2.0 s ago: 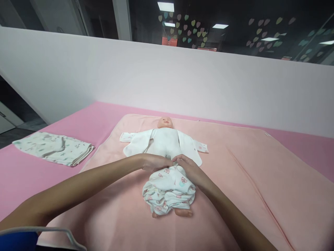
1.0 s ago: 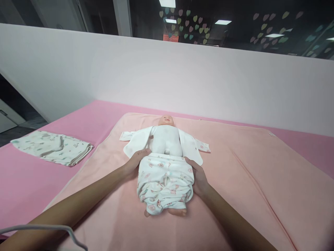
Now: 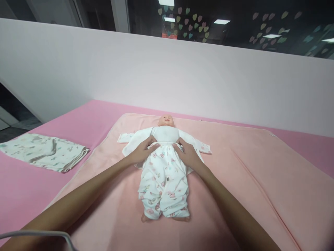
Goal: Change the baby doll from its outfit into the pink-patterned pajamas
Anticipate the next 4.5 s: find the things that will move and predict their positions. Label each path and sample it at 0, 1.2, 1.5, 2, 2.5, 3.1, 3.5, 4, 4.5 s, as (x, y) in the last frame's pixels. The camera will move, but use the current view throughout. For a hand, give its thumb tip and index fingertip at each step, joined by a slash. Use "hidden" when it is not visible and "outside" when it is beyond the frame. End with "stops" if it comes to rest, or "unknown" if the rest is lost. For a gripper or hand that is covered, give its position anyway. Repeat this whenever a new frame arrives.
pink-patterned pajama pants: (164, 178) (161, 174) (161, 175) (161, 174) (160, 171) (159, 163) (159, 165) (156, 176) (160, 177)
left hand: (159, 145)/(155, 147) (153, 134)/(158, 139) (155, 136)/(152, 142) (159, 135)/(154, 139) (155, 136)/(153, 137) (138, 207)/(135, 197) (134, 205)/(131, 197) (118, 248)/(123, 226) (160, 230)/(159, 226)
right hand: (174, 145)/(178, 149) (177, 137)/(171, 143) (176, 139)/(179, 145) (169, 137)/(175, 141) (174, 143)/(175, 141) (154, 208)/(152, 207) (152, 216)/(156, 217) (168, 243)/(168, 232) (183, 241)/(184, 242)

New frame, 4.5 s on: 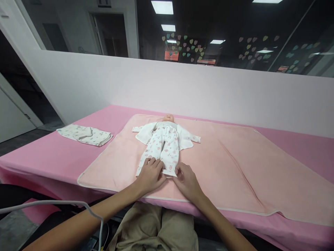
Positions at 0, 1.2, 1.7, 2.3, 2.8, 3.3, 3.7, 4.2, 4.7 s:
pink-patterned pajama pants: (163, 148) (162, 155) (162, 155) (164, 144) (163, 154) (162, 163) stops
left hand: (163, 172)/(162, 169) (152, 147)/(151, 148) (146, 136)/(139, 141) (157, 142)/(159, 146) (152, 160)/(156, 159) (148, 141)/(148, 143) (147, 145)/(143, 146) (140, 136)/(135, 138) (162, 128)/(163, 128)
right hand: (176, 175)/(177, 174) (178, 150)/(179, 152) (181, 140)/(185, 147) (174, 143)/(170, 143) (176, 162)/(172, 164) (180, 149)/(180, 151) (181, 149)/(182, 153) (189, 145)/(196, 148) (173, 133)/(174, 134)

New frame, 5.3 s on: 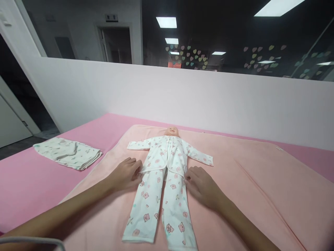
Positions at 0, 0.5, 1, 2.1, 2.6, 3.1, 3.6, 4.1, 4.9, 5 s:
left hand: (140, 171)/(138, 170) (167, 152)/(165, 152) (167, 150)/(165, 154) (169, 144)/(166, 143) (170, 143)/(167, 145) (168, 143)/(160, 142) (168, 143)/(166, 143) (169, 136)/(169, 136) (170, 139)/(170, 138) (170, 138)/(170, 137)
right hand: (187, 177)/(189, 179) (173, 152)/(173, 151) (171, 151)/(171, 149) (174, 145)/(171, 141) (172, 142)/(172, 141) (170, 143)/(173, 142) (170, 143)/(173, 140) (173, 137)/(173, 136) stops

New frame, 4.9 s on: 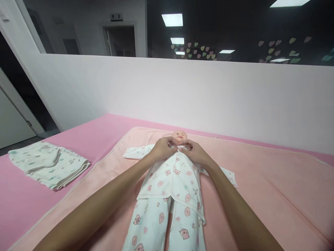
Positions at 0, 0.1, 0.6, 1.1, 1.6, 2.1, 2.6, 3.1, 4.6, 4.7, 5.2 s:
left hand: (177, 148)/(177, 146) (176, 148)/(176, 145) (177, 145)/(175, 145) (177, 145)/(175, 145) (172, 143)/(169, 139) (132, 147)/(128, 150) (127, 146)/(127, 143) (176, 161)/(170, 164) (176, 154)/(170, 157) stops
right hand: (179, 148)/(179, 144) (180, 148)/(179, 144) (181, 145)/(182, 143) (178, 146)/(180, 147) (181, 146)/(181, 147) (226, 169)/(227, 173) (234, 171)/(234, 167) (177, 170)/(181, 170) (177, 155)/(179, 158) stops

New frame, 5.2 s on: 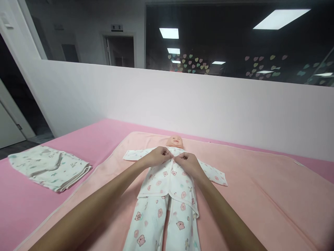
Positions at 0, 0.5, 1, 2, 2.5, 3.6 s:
left hand: (175, 156)/(167, 159) (173, 153)/(167, 155) (173, 151)/(171, 152) (174, 151)/(172, 151) (173, 151)/(172, 150) (159, 205)/(156, 191)
right hand: (175, 159)/(177, 161) (177, 154)/(178, 154) (176, 150)/(177, 151) (176, 150)/(177, 151) (177, 150)/(178, 151) (181, 207)/(183, 198)

